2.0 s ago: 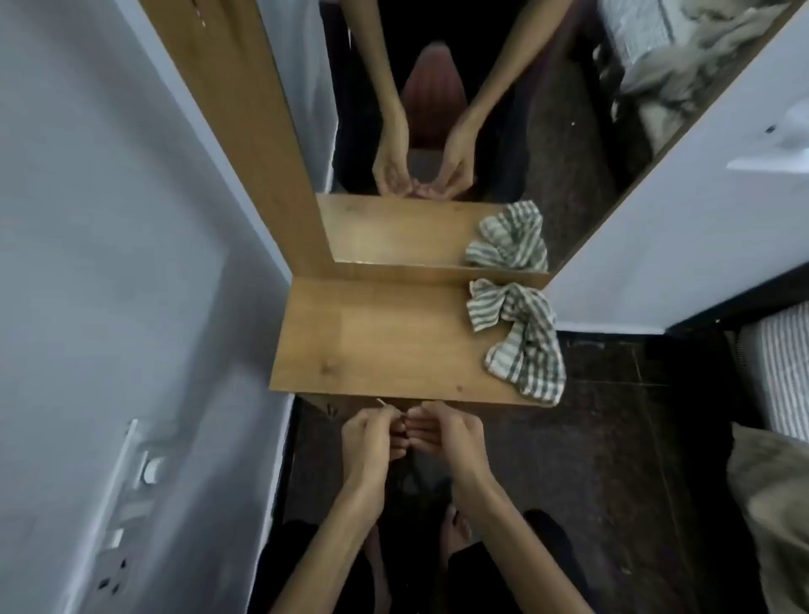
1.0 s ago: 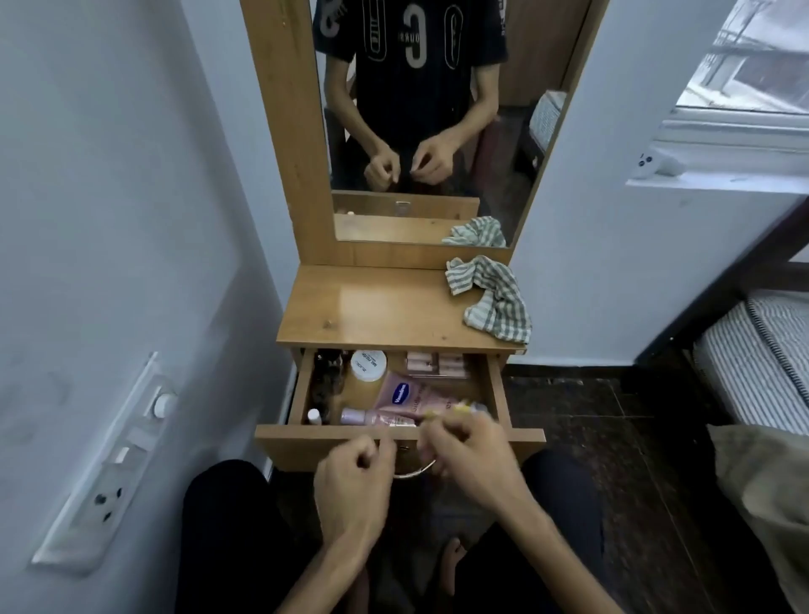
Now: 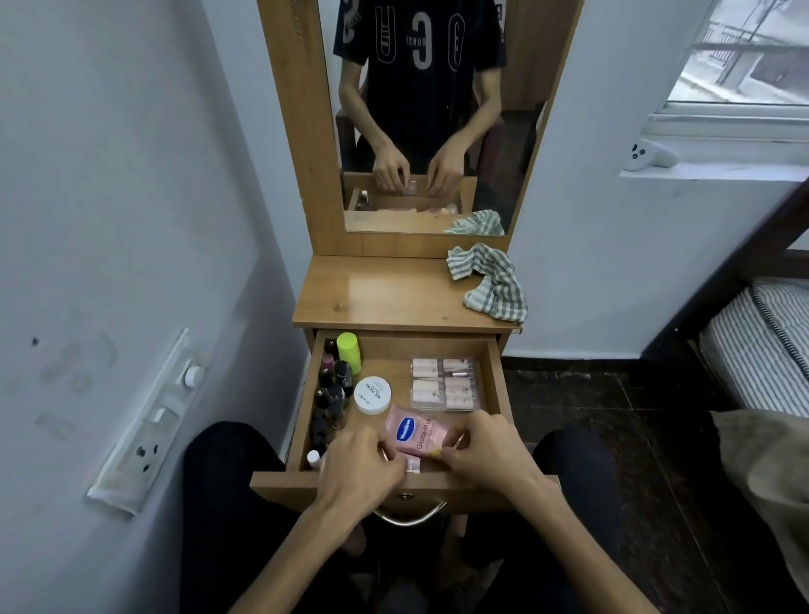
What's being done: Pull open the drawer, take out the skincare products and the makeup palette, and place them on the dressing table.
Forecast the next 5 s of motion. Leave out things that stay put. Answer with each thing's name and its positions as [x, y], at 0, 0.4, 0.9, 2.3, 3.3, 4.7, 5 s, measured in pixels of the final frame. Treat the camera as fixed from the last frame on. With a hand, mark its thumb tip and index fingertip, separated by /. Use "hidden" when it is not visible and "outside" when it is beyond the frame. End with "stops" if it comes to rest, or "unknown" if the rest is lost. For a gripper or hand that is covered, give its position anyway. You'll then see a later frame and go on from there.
pink Vaseline tube: [423, 436] [420, 434] [404, 284] [314, 216] stops
small pink bottle with white cap: [410, 463] [410, 463] [410, 463] [410, 463] [375, 265] [348, 235] [348, 235]
clear makeup palette: [444, 384] [444, 384] [444, 384] [444, 384] [444, 384] [438, 364] [436, 371]
left hand: [400, 454]/[396, 462] [393, 417]/[392, 425] [355, 311]/[358, 307] [357, 341]/[365, 333] [350, 288]/[354, 274] [437, 382]/[420, 380] [430, 380]/[422, 362]
right hand: [433, 446]/[442, 447] [431, 445]/[442, 426] [383, 325]/[402, 302] [400, 359]/[398, 356] [365, 274]/[380, 271] [437, 376]/[455, 368] [443, 382]/[453, 381]

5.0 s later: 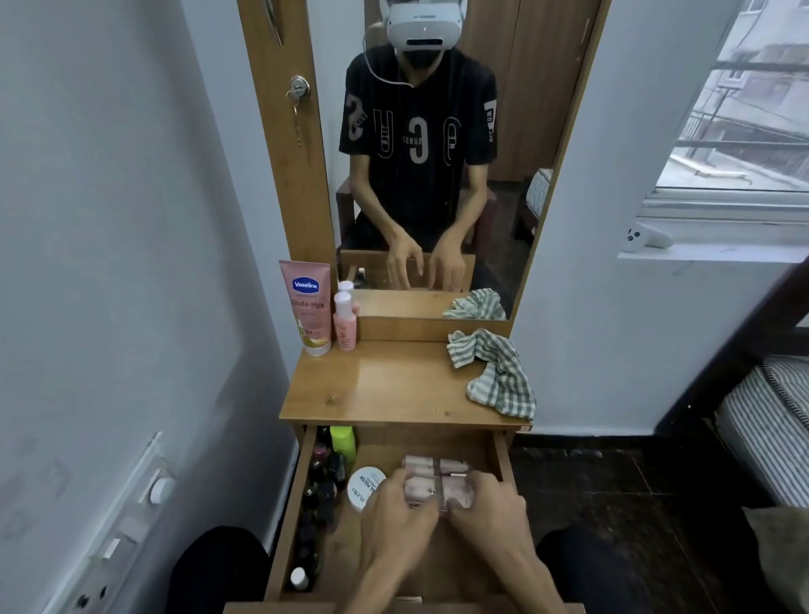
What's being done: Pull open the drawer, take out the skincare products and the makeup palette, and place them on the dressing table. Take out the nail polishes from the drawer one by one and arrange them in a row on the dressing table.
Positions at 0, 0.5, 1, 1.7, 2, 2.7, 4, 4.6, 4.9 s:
clear makeup palette: [439, 484] [419, 406] [417, 359] stops
round white cream jar: [365, 489] [365, 489] [365, 489] [363, 485] [367, 451] [361, 355] stops
gold nail polish with black cap: hidden hidden hidden hidden hidden hidden [314, 500] [314, 437] [320, 362]
brown nail polish with black cap: hidden hidden hidden hidden hidden hidden [327, 510] [361, 448] [339, 369]
left hand: [432, 495]/[422, 469] [397, 431]/[400, 413] [393, 384]/[398, 368] [308, 438]/[319, 421] [309, 433]/[320, 417] [336, 382]/[343, 359] [310, 505]/[321, 488] [305, 430]/[311, 421] [314, 360]/[320, 351]
right hand: [447, 493]/[457, 488] [432, 419]/[449, 398] [428, 378]/[442, 363] [355, 498]/[366, 472] [352, 466]/[365, 439] [360, 371]/[359, 352] [326, 513]/[329, 498] [370, 445]/[371, 438] [345, 367]/[344, 359]

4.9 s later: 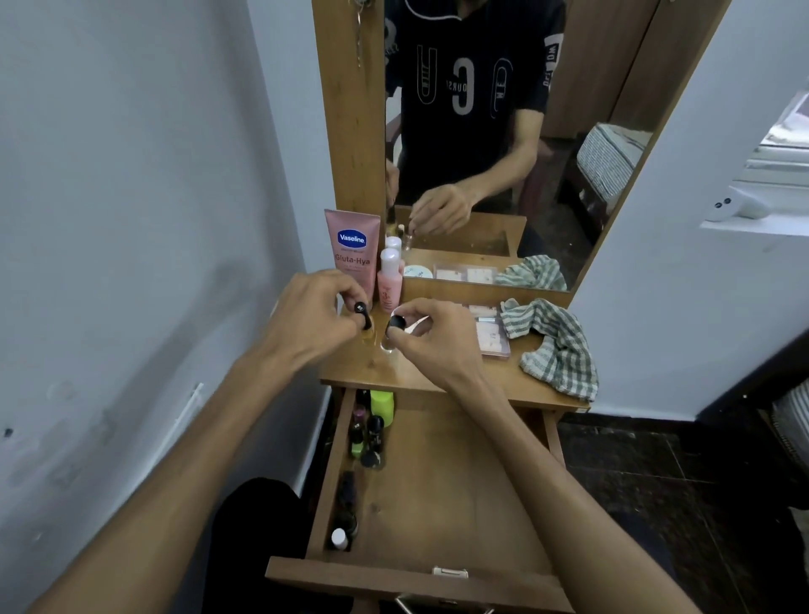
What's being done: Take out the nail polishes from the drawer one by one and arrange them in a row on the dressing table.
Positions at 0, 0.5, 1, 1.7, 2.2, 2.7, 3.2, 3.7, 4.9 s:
gold nail polish with black cap: [365, 323] [367, 298] stops
brown nail polish with black cap: [393, 333] [381, 301] stops
green nail polish with black cap: [356, 441] [356, 441] [356, 441] [351, 437] [343, 381] [351, 315] stops
clear nail polish with black cap: [370, 456] [370, 456] [370, 456] [378, 452] [393, 357] [380, 318] stops
pink lip balm tube: [360, 417] [360, 417] [360, 417] [360, 417] [360, 417] [360, 417] [360, 417] hidden [353, 327]
black cosmetic stick: [375, 430] [375, 430] [375, 430] [375, 430] [375, 430] [375, 430] [375, 430] [375, 431] [396, 331]
left hand: [360, 320]/[367, 311] [364, 301]/[370, 283] [357, 349]/[362, 346] [360, 443]/[354, 431] [343, 371]/[338, 363] [354, 303]/[353, 296] [354, 309]/[343, 292] [359, 416]/[361, 406] [362, 339]/[357, 328]
right hand: [393, 330]/[392, 322] [383, 304]/[381, 295] [391, 363]/[387, 359] [376, 459]/[396, 460] [391, 356]/[395, 353] [374, 319]/[376, 302] [390, 330]/[390, 307] [375, 420]/[376, 398] [394, 329]/[394, 316]

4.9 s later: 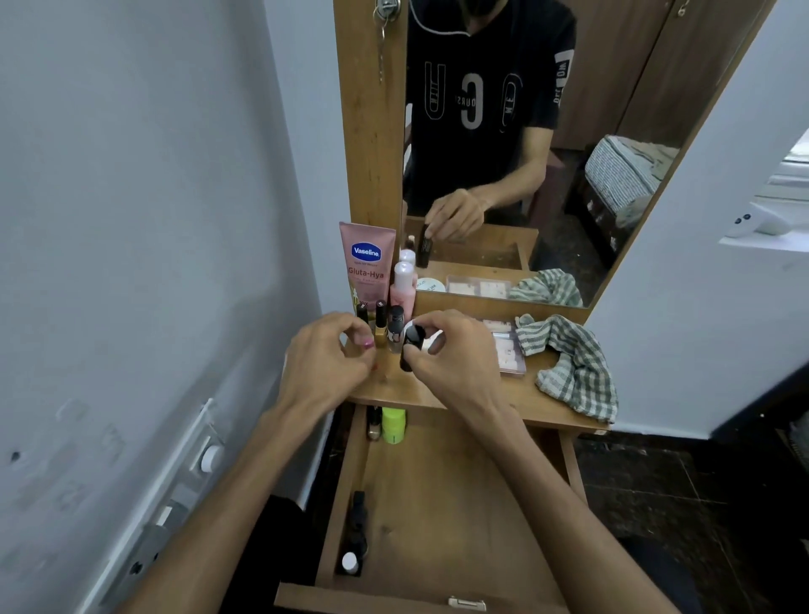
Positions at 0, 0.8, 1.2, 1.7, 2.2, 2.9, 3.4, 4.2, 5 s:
lime green cylindrical container: [393, 424] [393, 424] [393, 424] [398, 425] [429, 362] [433, 351] stops
beige nail polish with black cap: [374, 423] [374, 423] [374, 423] [375, 430] [392, 362] [403, 358] stops
dark nude nail polish with black cap: [359, 503] [359, 503] [359, 503] [359, 503] [359, 503] [359, 503] [358, 501] [358, 500] [385, 364]
bronze glitter nail polish: [358, 519] [358, 519] [358, 519] [358, 519] [358, 519] [358, 519] [366, 516] [378, 511] [428, 376]
left hand: [375, 354]/[371, 343] [379, 347]/[369, 334] [363, 443]/[367, 412] [381, 436]/[379, 425] [398, 358]/[393, 352] [375, 388]/[376, 384] [342, 500]/[371, 479] [358, 497]/[370, 487] [387, 364]/[388, 349]
right hand: [409, 345]/[409, 331] [412, 374]/[417, 368] [391, 439]/[409, 422] [390, 432]/[404, 429] [422, 365]/[438, 351] [409, 437]/[409, 425] [361, 519]/[366, 490] [379, 514]/[377, 504] [423, 377]/[428, 364]

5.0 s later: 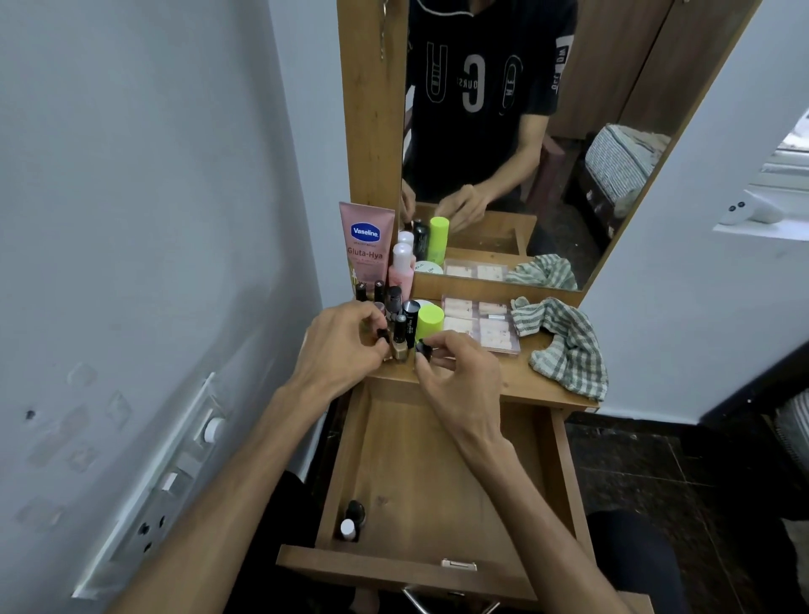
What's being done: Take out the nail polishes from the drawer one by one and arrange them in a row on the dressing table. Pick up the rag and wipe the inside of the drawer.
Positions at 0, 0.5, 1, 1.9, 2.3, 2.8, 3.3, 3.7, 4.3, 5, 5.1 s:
dark nail polish with blue-white label: [355, 513] [355, 513] [356, 512] [390, 339] [388, 354] stops
dark nail polish with white cap: [348, 529] [348, 529] [350, 523] [354, 512] [353, 353] [368, 336] stops
green and white checked rag: [566, 343] [566, 343] [566, 343] [566, 343] [566, 343] [566, 343] [565, 373] [536, 484] [503, 467] [363, 527] [373, 533]
left hand: [385, 342]/[386, 328] [370, 364]/[375, 355] [359, 531]/[339, 515] [358, 497]/[346, 501] [356, 353]/[351, 347] [369, 330]/[371, 324] [405, 410]/[402, 412] [369, 449]/[351, 418] [354, 466]/[345, 433] [367, 444]/[350, 415] [378, 452]/[367, 416]
right hand: [419, 354]/[425, 342] [414, 421]/[411, 407] [363, 519]/[346, 505] [385, 348]/[390, 349] [387, 346]/[392, 333] [540, 313]/[546, 297] [563, 350]/[562, 333] [514, 439]/[531, 400] [494, 457]/[517, 430] [350, 534]/[363, 462] [364, 536]/[374, 471]

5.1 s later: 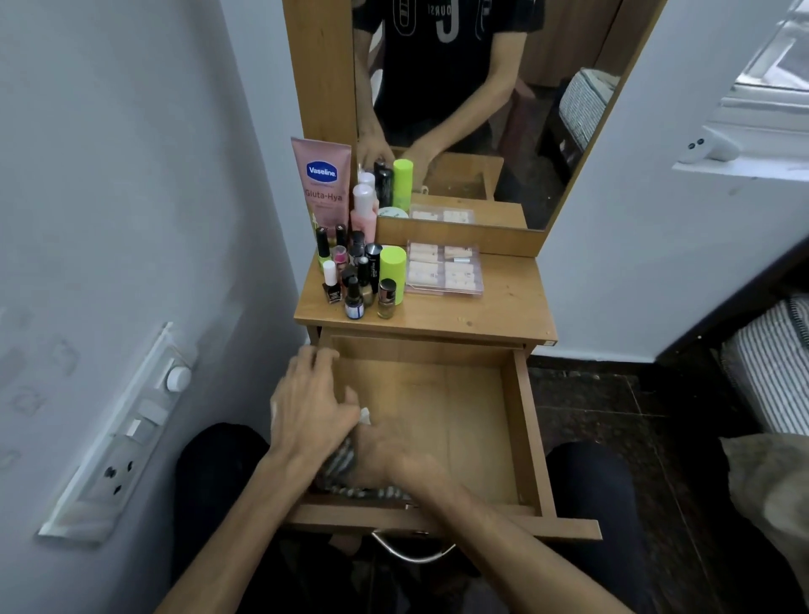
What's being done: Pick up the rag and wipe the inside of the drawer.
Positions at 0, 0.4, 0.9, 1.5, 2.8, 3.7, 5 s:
green and white checked rag: [341, 462] [470, 434] [353, 437] [422, 372] [470, 495] [530, 468] [297, 532]
left hand: [348, 393]/[335, 360] [322, 402]/[333, 376] [323, 401]/[335, 381] [324, 403]/[335, 383] [449, 427]/[466, 447] [512, 429]/[509, 430] [286, 556]/[304, 516]
right hand: [337, 471]/[346, 413] [469, 453]/[481, 413] [348, 425]/[338, 405] [443, 365]/[454, 344] [422, 467]/[420, 469] [523, 436]/[496, 420] [324, 572]/[301, 540]

